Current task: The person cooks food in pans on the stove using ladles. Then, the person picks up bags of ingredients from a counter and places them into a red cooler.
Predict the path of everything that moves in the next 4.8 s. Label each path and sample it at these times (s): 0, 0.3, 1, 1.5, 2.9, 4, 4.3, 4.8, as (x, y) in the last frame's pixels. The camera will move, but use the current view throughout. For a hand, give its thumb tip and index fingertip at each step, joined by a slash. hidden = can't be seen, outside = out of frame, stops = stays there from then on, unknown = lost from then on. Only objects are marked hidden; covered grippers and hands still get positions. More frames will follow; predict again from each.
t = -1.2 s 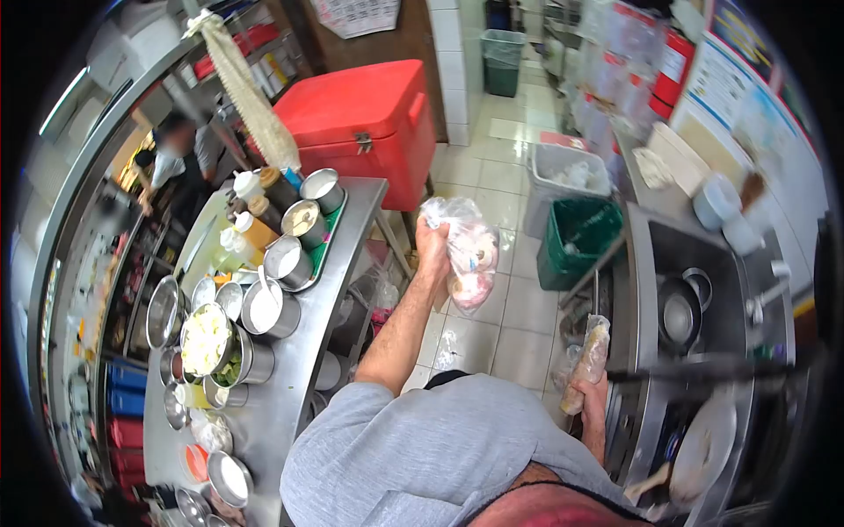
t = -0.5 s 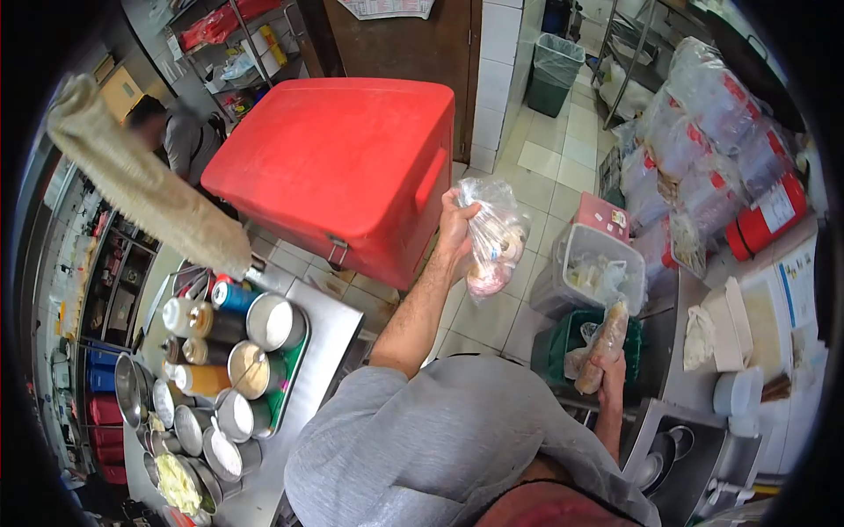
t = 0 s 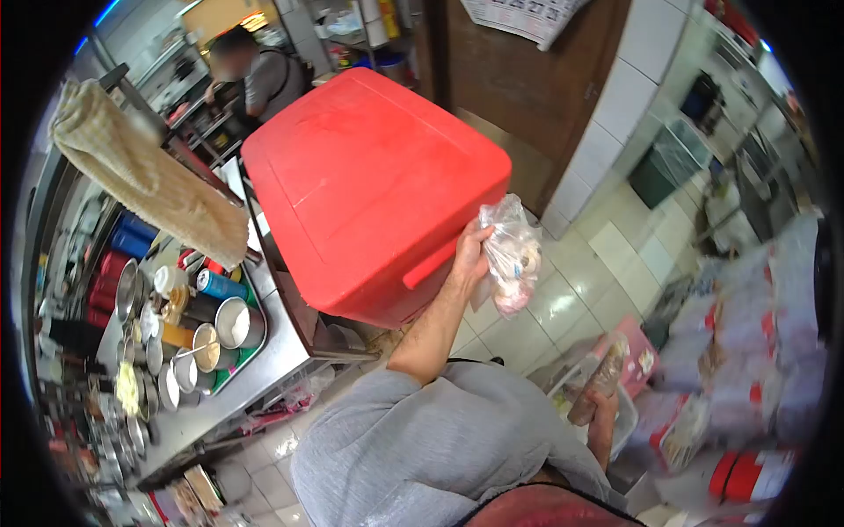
clear plastic bag of round pale ingredients: (513, 257) (520, 235) (370, 178) (291, 217) (366, 179) (411, 213) (411, 213) hidden
long plastic-wrapped food package: (600, 378) (629, 330) (625, 205) (439, 95) hidden hidden hidden hidden
red cooler lid: (369, 182) (374, 172) (184, 164) (173, 217) (200, 207) (202, 228) (177, 218) (324, 153)
left hand: (493, 227)/(492, 211) (490, 207)/(495, 199) (324, 151)/(293, 123) (239, 192)/(217, 182) (341, 175)/(322, 176) (245, 254)/(211, 273) (216, 300)/(179, 321) (333, 474)/(311, 468)
right hand: (593, 394)/(603, 377) (626, 339)/(629, 323) (631, 229)/(629, 205) (450, 106)/(445, 92) (428, 194)/(418, 188) (439, 178)/(424, 174) (405, 242)/(388, 240) (360, 422)/(359, 416)

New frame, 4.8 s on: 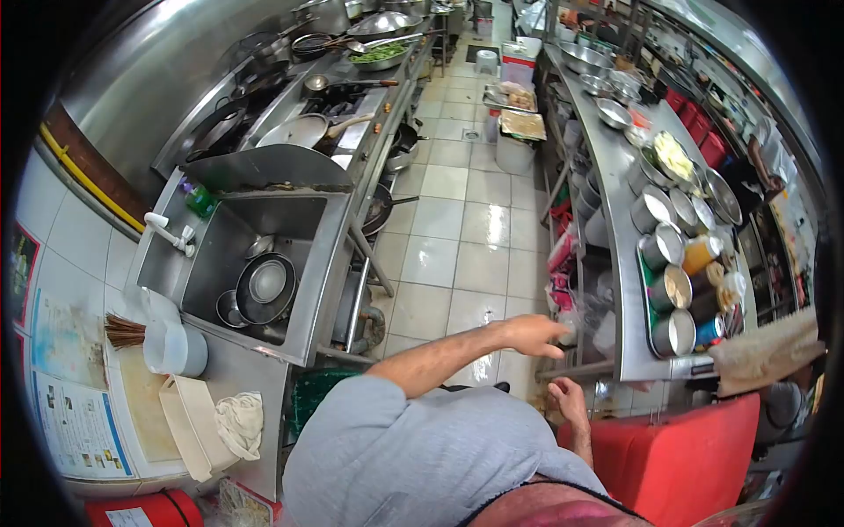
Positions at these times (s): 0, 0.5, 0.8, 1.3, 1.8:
left hand: (558, 358)/(568, 333) (407, 305)/(401, 311) (425, 294)/(420, 301) (427, 205)/(421, 212) (449, 132)/(442, 134)
right hand: (552, 384)/(555, 385) (550, 282)/(552, 278) (534, 210)/(535, 207) (542, 194)/(543, 196) (538, 179)/(539, 178)

